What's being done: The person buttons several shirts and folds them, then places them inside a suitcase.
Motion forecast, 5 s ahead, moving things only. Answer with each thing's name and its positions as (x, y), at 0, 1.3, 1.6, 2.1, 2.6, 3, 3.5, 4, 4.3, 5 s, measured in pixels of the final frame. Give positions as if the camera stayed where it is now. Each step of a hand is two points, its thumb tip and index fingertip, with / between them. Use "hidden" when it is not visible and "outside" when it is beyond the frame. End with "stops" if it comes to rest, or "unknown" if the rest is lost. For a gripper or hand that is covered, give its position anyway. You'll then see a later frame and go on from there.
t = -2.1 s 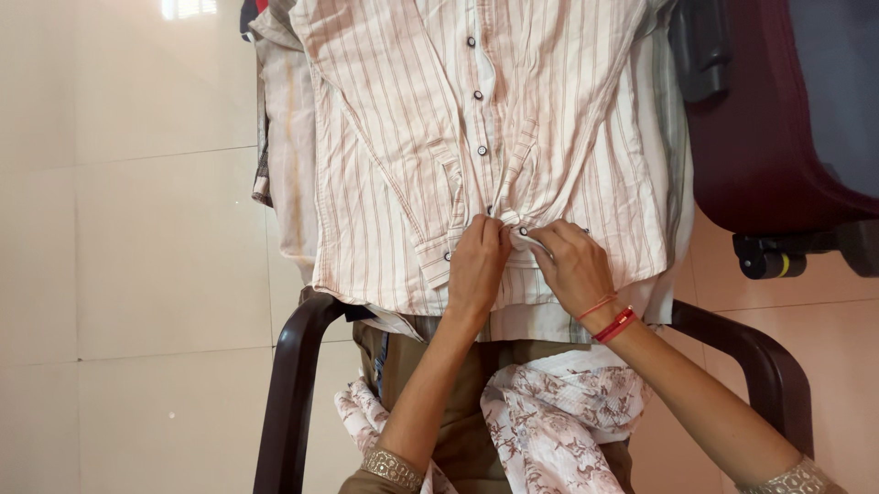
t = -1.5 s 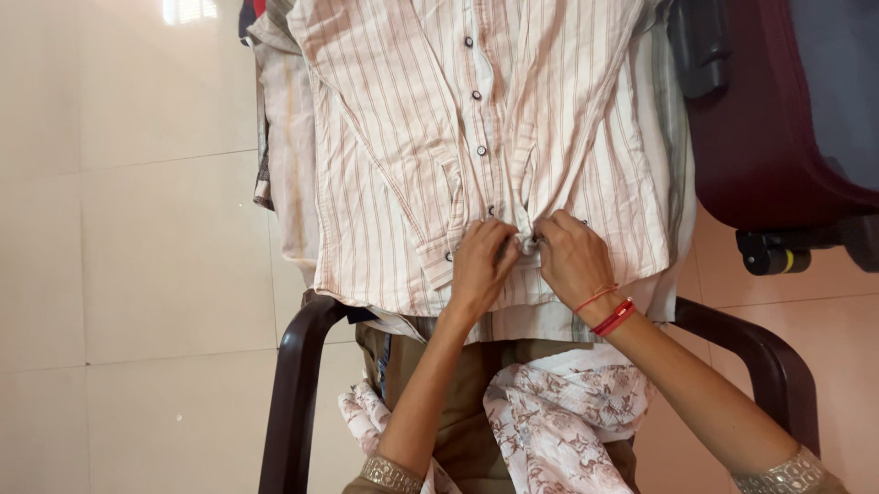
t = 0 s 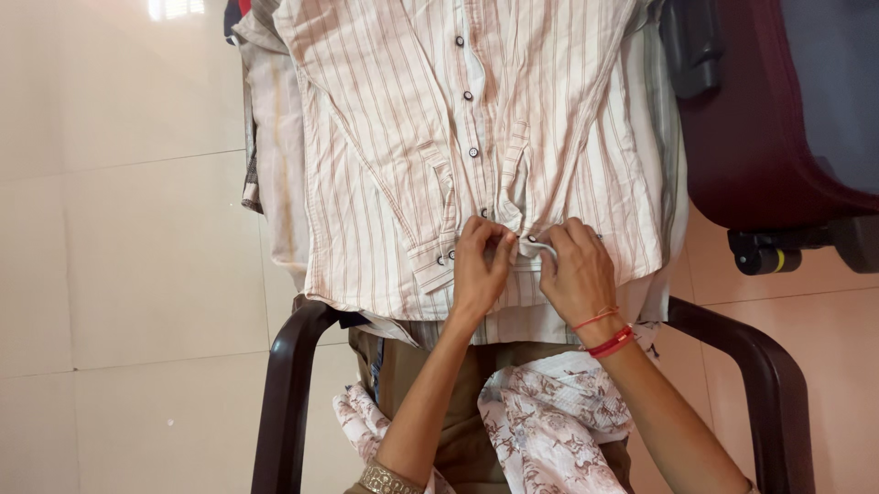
left hand: (512, 234)/(509, 239) (507, 241)/(504, 238) (512, 249)/(514, 235) (512, 236)/(511, 230) (531, 261)/(516, 237) (520, 291)/(535, 259) (444, 264)/(433, 251) (453, 256)/(447, 249) (453, 251)/(431, 239) (457, 255)/(434, 249)
right hand: (546, 253)/(543, 241) (539, 247)/(525, 233) (528, 257)/(524, 236) (532, 243)/(526, 230) (547, 264)/(550, 222) (593, 275)/(575, 261) (472, 271)/(467, 256) (468, 262)/(464, 249) stops

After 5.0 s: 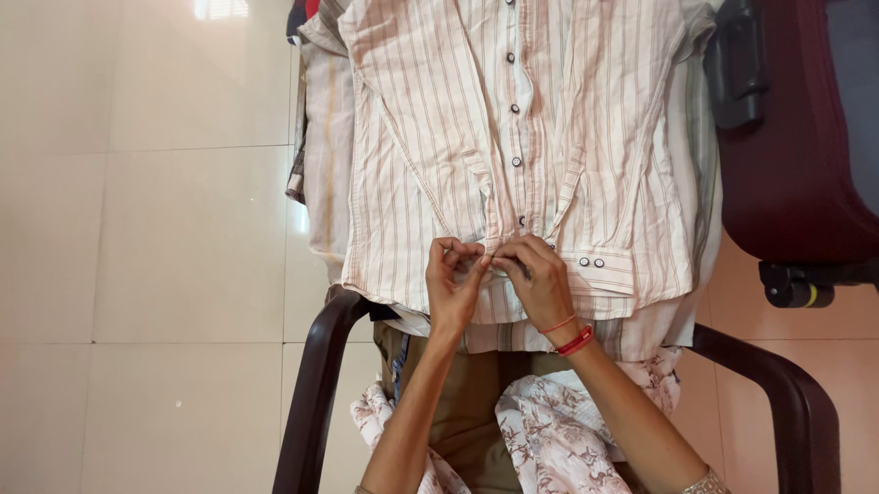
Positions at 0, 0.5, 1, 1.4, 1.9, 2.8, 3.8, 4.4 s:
left hand: (488, 257)/(466, 250) (483, 279)/(466, 249) (487, 286)/(476, 254) (470, 282)/(468, 268) (447, 291)/(460, 272) (567, 273)/(554, 241) (394, 295)/(366, 241) (366, 281)/(346, 281)
right hand: (497, 261)/(502, 253) (492, 281)/(507, 248) (521, 271)/(528, 262) (497, 291)/(504, 254) (513, 280)/(496, 261) (630, 274)/(658, 256) (673, 277)/(686, 279) (675, 292)/(706, 281)

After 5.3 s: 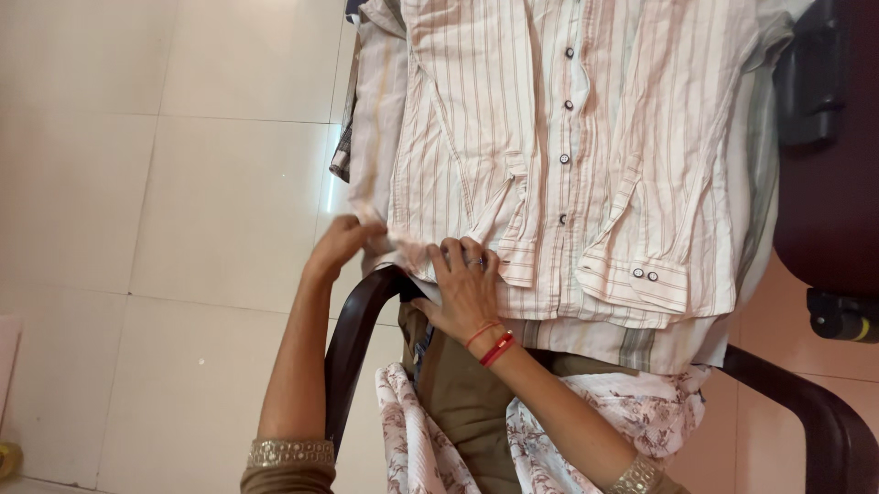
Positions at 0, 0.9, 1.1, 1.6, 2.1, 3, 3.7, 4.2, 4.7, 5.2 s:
beige and grey wide-striped shirt: (374, 137) (374, 151) (417, 153) (388, 153) (368, 150) (367, 142) (367, 142) (367, 142) (367, 139) (376, 135)
left hand: (378, 227)/(375, 234) (385, 219)/(396, 218) (394, 208)/(400, 185) (328, 181)/(339, 204) (377, 247)/(327, 212) (568, 236)/(545, 180) (628, 298)/(630, 282) (605, 305)/(642, 276) (604, 304)/(641, 276) (625, 303)/(608, 230)
right hand: (417, 307)/(433, 253) (411, 309)/(443, 251) (421, 272)/(445, 224) (434, 290)/(429, 279) (431, 298)/(426, 253) (599, 281)/(612, 257) (634, 304)/(655, 279) (721, 302)/(730, 301) (733, 292)/(744, 291) (726, 273)/(751, 245)

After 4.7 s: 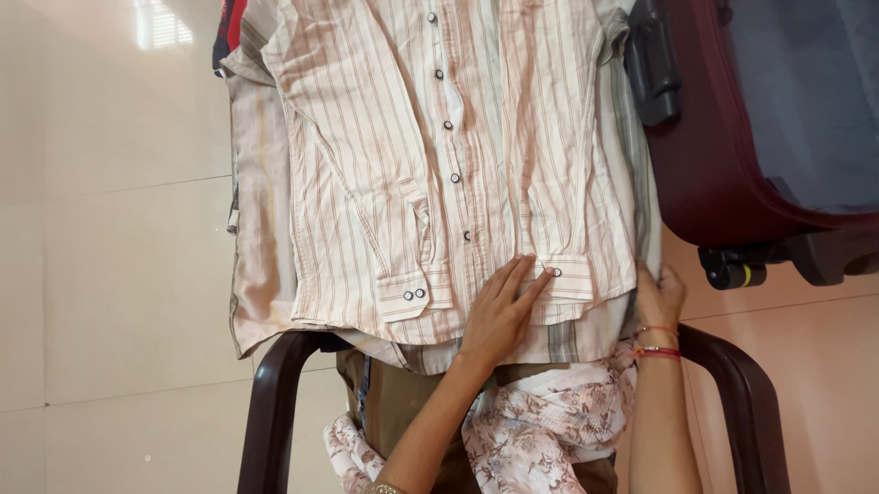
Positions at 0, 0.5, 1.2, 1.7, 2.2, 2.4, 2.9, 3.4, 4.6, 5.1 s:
maroon suitcase: (772, 119) (772, 119) (772, 119) (772, 119) (772, 119) (772, 119) (772, 119) (772, 119) (772, 119) outside
left hand: (526, 302)/(549, 270) (537, 300)/(507, 235) (441, 220)/(397, 183) (403, 224)/(382, 196) (386, 154)/(358, 116) (294, 135)/(243, 103) (332, 151)/(317, 112) (374, 147)/(331, 117) (644, 198)/(653, 133) (731, 263)/(770, 214)
right hand: (644, 263)/(654, 260) (622, 251)/(634, 222) (496, 224)/(509, 183) (409, 201)/(400, 173) stops

